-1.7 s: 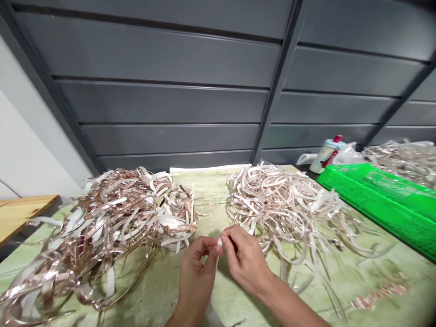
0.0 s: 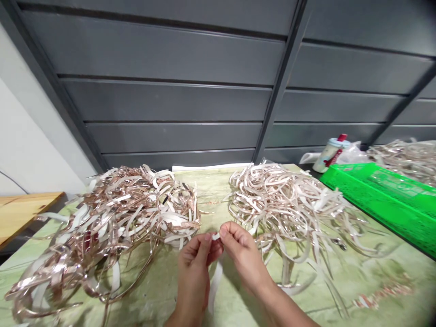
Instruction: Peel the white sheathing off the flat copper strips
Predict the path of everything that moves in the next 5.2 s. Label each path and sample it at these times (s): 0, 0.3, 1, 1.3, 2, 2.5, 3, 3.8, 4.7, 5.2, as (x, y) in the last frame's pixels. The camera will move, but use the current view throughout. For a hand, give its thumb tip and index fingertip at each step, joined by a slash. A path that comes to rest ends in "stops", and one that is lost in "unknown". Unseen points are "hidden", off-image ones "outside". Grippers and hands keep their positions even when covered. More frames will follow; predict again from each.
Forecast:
white-sheathed flat copper strip: (217, 239) (218, 232) (221, 233) (216, 237) (217, 243) (222, 245) (238, 242) (227, 243) (225, 234) (228, 243)
left hand: (212, 237)/(214, 239) (208, 235)/(209, 235) (208, 237)/(211, 236) (213, 238)/(214, 240) (212, 239)/(211, 239) (209, 235)/(206, 232) (235, 249)/(230, 244) (229, 243)/(229, 247) (223, 243)/(224, 240) (222, 241)/(224, 242)
right hand: (218, 227)/(223, 242) (227, 220)/(226, 230) (216, 235)/(223, 246) (220, 227)/(227, 245) (220, 230)/(224, 250) (232, 233)/(231, 240) (235, 221)/(236, 222) (237, 237)/(236, 235) (228, 237)/(230, 243) (230, 227)/(236, 241)

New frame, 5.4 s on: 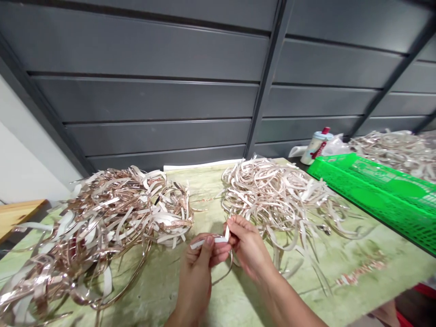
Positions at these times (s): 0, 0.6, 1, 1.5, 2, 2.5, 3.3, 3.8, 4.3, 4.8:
white-sheathed flat copper strip: (224, 238) (219, 242) (215, 240) (212, 233) (218, 235) (209, 223) (206, 233) (207, 231) (207, 231) (202, 230)
left hand: (215, 236)/(216, 236) (212, 234)/(213, 236) (205, 235)/(208, 233) (210, 233)/(215, 232) (207, 234)/(211, 228) (187, 230)/(193, 223) (199, 232)/(204, 231) (207, 234)/(208, 231) (196, 232)/(196, 228) (194, 231)/(194, 228)
right hand: (226, 217)/(232, 231) (224, 221)/(228, 229) (239, 217)/(236, 206) (217, 237)/(219, 246) (225, 222)/(230, 227) (232, 227)/(229, 213) (209, 227)/(211, 236) (209, 223)/(211, 233) (220, 226)/(218, 216) (203, 231)/(207, 239)

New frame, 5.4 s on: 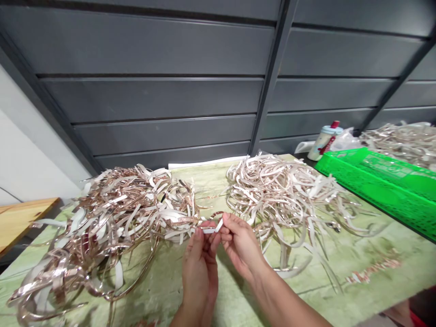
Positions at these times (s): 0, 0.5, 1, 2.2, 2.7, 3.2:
white-sheathed flat copper strip: (215, 229) (216, 230) (215, 231) (219, 238) (188, 229) (207, 234)
left hand: (203, 228)/(206, 225) (210, 230)/(210, 228) (203, 228)/(205, 224) (200, 228)/(199, 228) (176, 222)/(179, 219) (193, 229)/(200, 226)
right hand: (221, 213)/(224, 222) (221, 214)/(224, 224) (229, 222)/(229, 221) (241, 224)/(246, 225) (247, 258)/(243, 259) (223, 244)/(227, 252)

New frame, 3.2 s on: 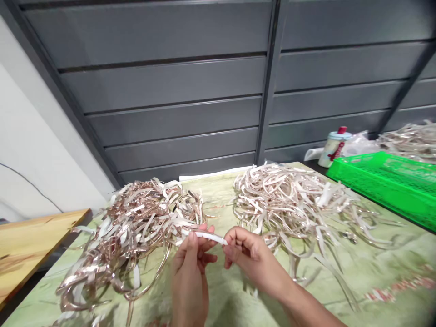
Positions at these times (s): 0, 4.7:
right hand: (222, 244)/(227, 253) (332, 172)/(326, 170)

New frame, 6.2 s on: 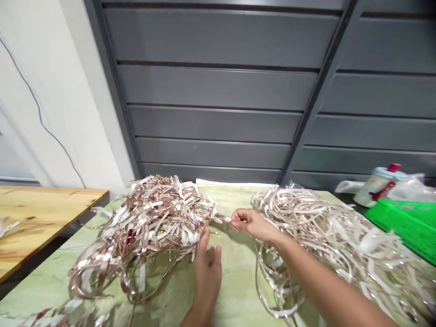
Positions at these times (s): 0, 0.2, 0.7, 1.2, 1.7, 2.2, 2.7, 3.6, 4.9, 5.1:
white-sheathed flat copper strip: (222, 219) (233, 227) (247, 231) (267, 306) (256, 279) (260, 292) (253, 296) (253, 301) (254, 307) (249, 305)
left hand: (219, 244)/(210, 231) (224, 246)/(219, 238) (230, 253)/(224, 239) (249, 252)/(254, 266) (265, 267)/(266, 280) (259, 256)/(257, 249) (255, 254)/(257, 266) (268, 267)/(263, 285) (251, 265)/(252, 272) (245, 262)/(245, 270)
right hand: (231, 224)/(234, 226) (242, 235)/(246, 237) (263, 252)/(259, 247) (270, 240)/(259, 241) (265, 244)/(271, 259) (259, 257)/(269, 274) (271, 258)/(263, 259) (267, 259)/(265, 266) (252, 255)/(256, 271) (253, 253)/(256, 270)

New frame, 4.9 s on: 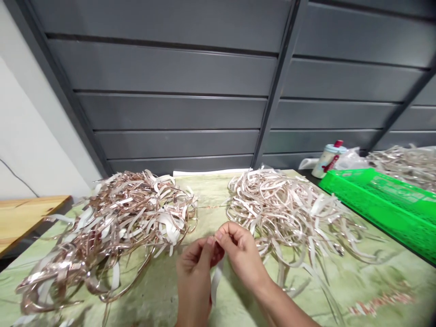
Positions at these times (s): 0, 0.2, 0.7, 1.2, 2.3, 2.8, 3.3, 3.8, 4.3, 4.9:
white-sheathed flat copper strip: (217, 272) (212, 272) (209, 271) (221, 256) (220, 247) (223, 245) (223, 233) (213, 225) (214, 227) (218, 227)
left hand: (215, 239)/(217, 245) (210, 237)/(211, 244) (206, 238)/(207, 237) (201, 233)/(202, 230) (213, 246)/(213, 232) (210, 244)/(216, 238) (201, 233)/(207, 231) (203, 225)/(208, 217) (207, 223)/(211, 220) (209, 228)/(213, 227)
right hand: (214, 230)/(220, 243) (216, 228)/(221, 242) (215, 228)/(217, 241) (235, 219)/(226, 211) (219, 223)/(215, 241) (225, 218)/(224, 235) (234, 219)/(233, 217) (214, 229)/(218, 235) (220, 216)/(222, 226) (223, 215)/(227, 224)

